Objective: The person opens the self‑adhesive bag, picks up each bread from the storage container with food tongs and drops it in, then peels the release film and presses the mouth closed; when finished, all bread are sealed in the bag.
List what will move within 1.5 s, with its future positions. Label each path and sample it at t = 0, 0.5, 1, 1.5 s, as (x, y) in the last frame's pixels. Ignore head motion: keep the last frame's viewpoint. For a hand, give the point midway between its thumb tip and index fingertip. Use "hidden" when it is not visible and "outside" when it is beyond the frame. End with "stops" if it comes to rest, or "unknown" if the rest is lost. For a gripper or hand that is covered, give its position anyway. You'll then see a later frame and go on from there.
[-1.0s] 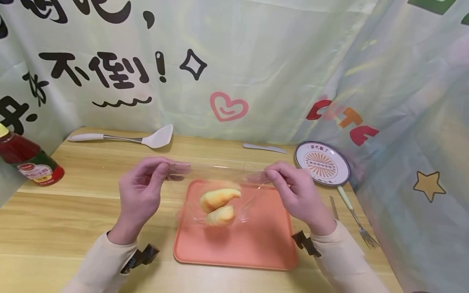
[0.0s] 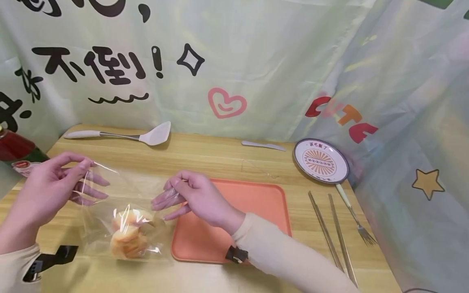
clear plastic bag with bread rolls: (128, 216) (134, 209) (136, 208) hidden
left hand: (97, 165) (118, 155) (125, 158) unknown
right hand: (170, 188) (181, 169) (187, 168) unknown

